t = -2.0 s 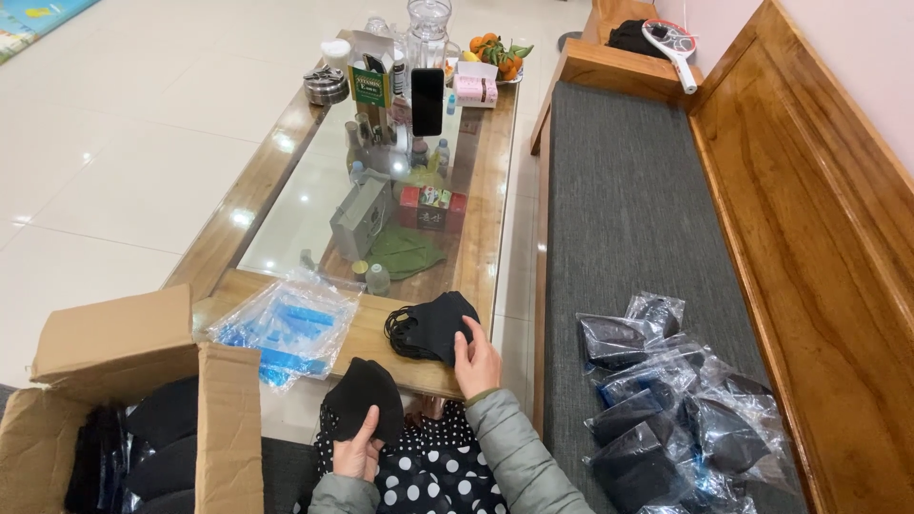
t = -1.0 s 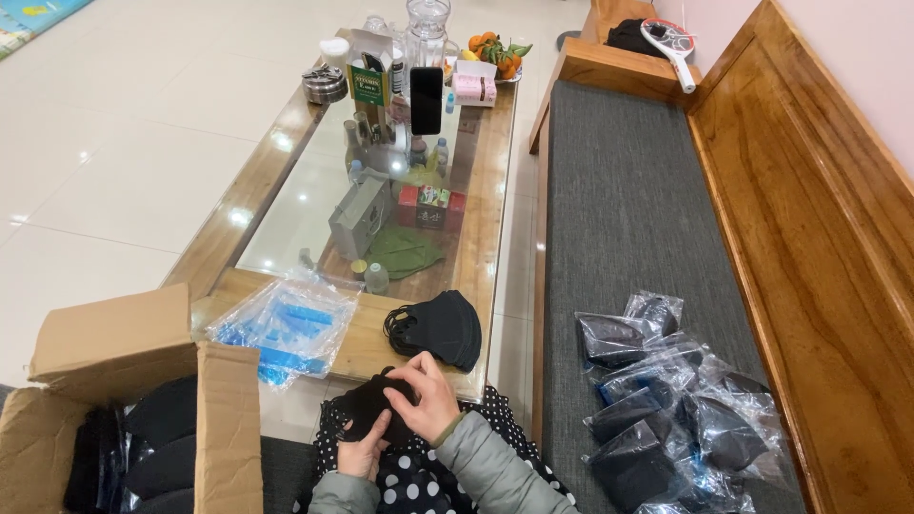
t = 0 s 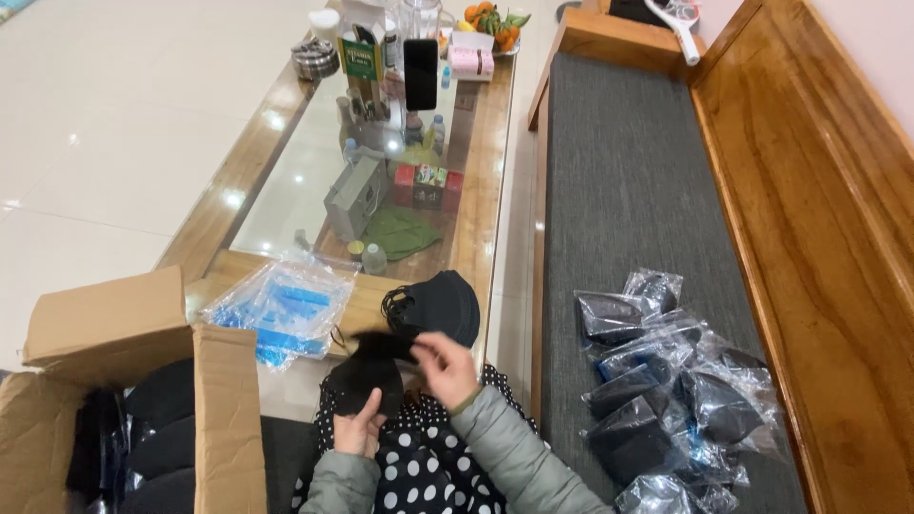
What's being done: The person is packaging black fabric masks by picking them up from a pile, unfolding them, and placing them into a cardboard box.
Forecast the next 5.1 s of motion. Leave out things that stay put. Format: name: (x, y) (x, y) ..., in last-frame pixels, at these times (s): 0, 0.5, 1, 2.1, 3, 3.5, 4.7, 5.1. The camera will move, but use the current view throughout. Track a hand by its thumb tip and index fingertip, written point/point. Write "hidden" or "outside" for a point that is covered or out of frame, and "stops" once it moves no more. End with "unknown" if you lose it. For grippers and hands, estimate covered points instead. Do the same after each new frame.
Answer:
black fabric mask: (388, 346) (441, 301) (441, 303) (442, 303) (442, 303) (442, 303) hidden hidden
black fabric mask: (361, 385) (362, 377) (364, 376) (367, 376) (363, 375) (380, 358) (439, 300) (441, 297)
black fabric mask: hidden hidden hidden hidden hidden (365, 387) (366, 370) (365, 366)
right hand: (416, 350)/(411, 341) (458, 320)/(466, 300) (456, 323)/(459, 302) (420, 343)/(418, 326) (386, 389)/(389, 379) (415, 350)/(408, 343) (454, 319)/(457, 297) (454, 317)/(457, 296)

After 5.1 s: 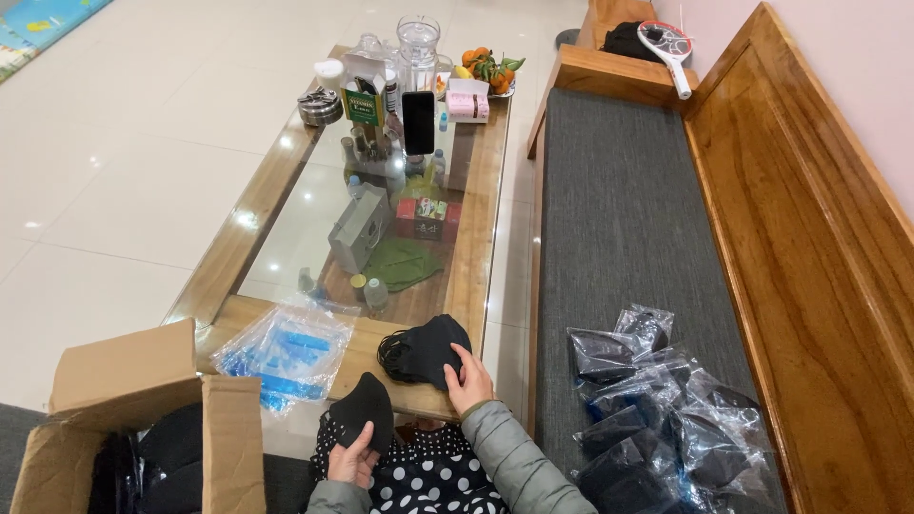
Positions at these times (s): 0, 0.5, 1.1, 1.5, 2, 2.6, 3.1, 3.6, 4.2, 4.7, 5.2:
stack of black fabric masks: (426, 351) (426, 351) (426, 351) (426, 351) (425, 354) (430, 359) (429, 366) (431, 367) (434, 367) (433, 364) (415, 379)
black fabric mask: (363, 410) (373, 402) (378, 405) (434, 351) hidden hidden hidden hidden hidden hidden hidden
left hand: (372, 424)/(368, 417) (382, 419)/(374, 414) (372, 420)/(370, 417) (374, 425)/(362, 408) (391, 400)/(378, 383) (416, 374)/(403, 325) (413, 387)/(425, 342) (424, 386)/(426, 342) (410, 392)/(433, 343) (424, 380)/(410, 334) (419, 369)/(400, 351)
right hand: (448, 364)/(451, 343) (442, 370)/(441, 355) (407, 397)/(401, 393) (461, 358)/(463, 348) (436, 366)/(473, 335) (427, 379)/(450, 343) (430, 380)/(435, 359) (435, 384)/(441, 355) (437, 381)/(439, 352) (433, 374)/(439, 356) (413, 387)/(418, 368)

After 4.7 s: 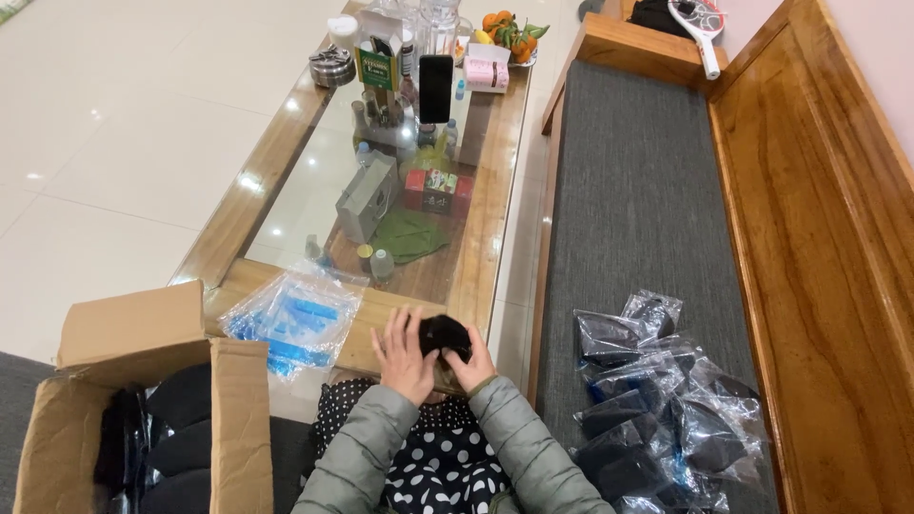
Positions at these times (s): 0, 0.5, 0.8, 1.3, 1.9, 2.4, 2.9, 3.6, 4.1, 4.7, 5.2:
stack of black fabric masks: (443, 337) (424, 351) (425, 346) (440, 331) (447, 335) (448, 336) (448, 336) (430, 323) (416, 356) stops
clear plastic bag with blue print: (296, 317) (296, 317) (296, 317) (296, 317) (340, 316) (344, 313) (351, 312) (348, 307) (347, 310) (352, 311) (381, 308)
left hand: (432, 352)/(421, 306) (428, 341)/(409, 322) (417, 330)/(413, 321) (383, 326)/(360, 309) (381, 355)/(375, 338) (370, 347)/(356, 317) (350, 347)/(360, 325) (373, 332)/(368, 326) (388, 351)/(387, 340) (395, 355)/(397, 344) (414, 363)/(415, 356)
right hand: (441, 346)/(448, 329) (421, 358)/(427, 340) (424, 352)/(439, 327) (438, 333)/(449, 320) (451, 337)/(459, 326) (450, 340)/(459, 329) (450, 340)/(457, 327) (430, 327)/(442, 313) (410, 355)/(421, 342) (409, 363)/(416, 336) (412, 344)/(418, 325)

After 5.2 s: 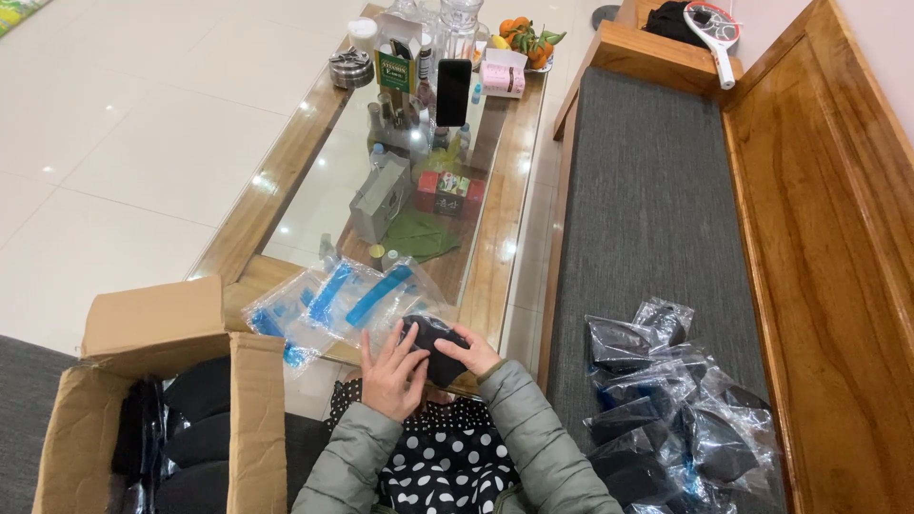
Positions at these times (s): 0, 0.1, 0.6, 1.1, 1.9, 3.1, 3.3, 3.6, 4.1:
stack of black fabric masks: (434, 348) (435, 348) (430, 360) (433, 345) (417, 366) (444, 338) (479, 328) (604, 353) (705, 402)
clear plastic bag with blue print: (397, 304) (401, 307) (399, 320) (405, 322) (413, 370) (440, 334) (477, 324) (600, 352) (705, 402)
left hand: (427, 360)/(429, 353) (428, 364)/(432, 360) (407, 356)/(399, 333) (429, 368)/(407, 337) (398, 373)/(408, 348) (409, 346)/(400, 315) (401, 345)/(392, 320) (400, 335)/(388, 305) (411, 389)/(412, 374)
right hand: (425, 341)/(430, 323) (438, 333)/(434, 329) (439, 332)/(431, 335) (458, 317)/(453, 330) (431, 373)/(422, 342) (437, 345)/(450, 318) (475, 332)/(494, 311) (611, 356)/(629, 355) (744, 434)/(788, 457)

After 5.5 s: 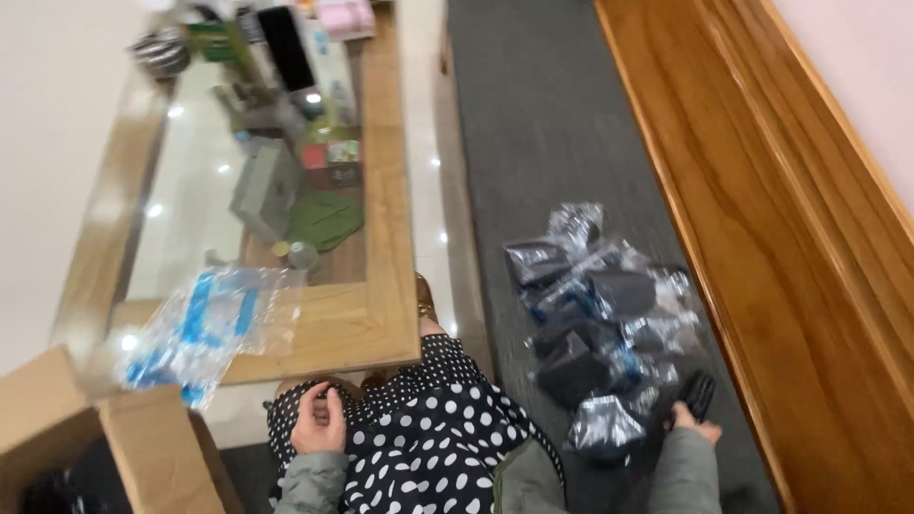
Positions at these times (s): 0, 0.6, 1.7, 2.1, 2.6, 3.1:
black remote control: (693, 401) (684, 340) (604, 364) (603, 361) hidden hidden
left hand: (332, 391)/(327, 385) (323, 387)/(320, 383) (325, 392)/(324, 386) (325, 391)/(325, 386) (328, 394)/(326, 387) (248, 447)/(242, 433)
right hand: (678, 401)/(702, 421) (662, 339)/(675, 332) (598, 350)/(594, 371) (597, 346)/(593, 364) unknown

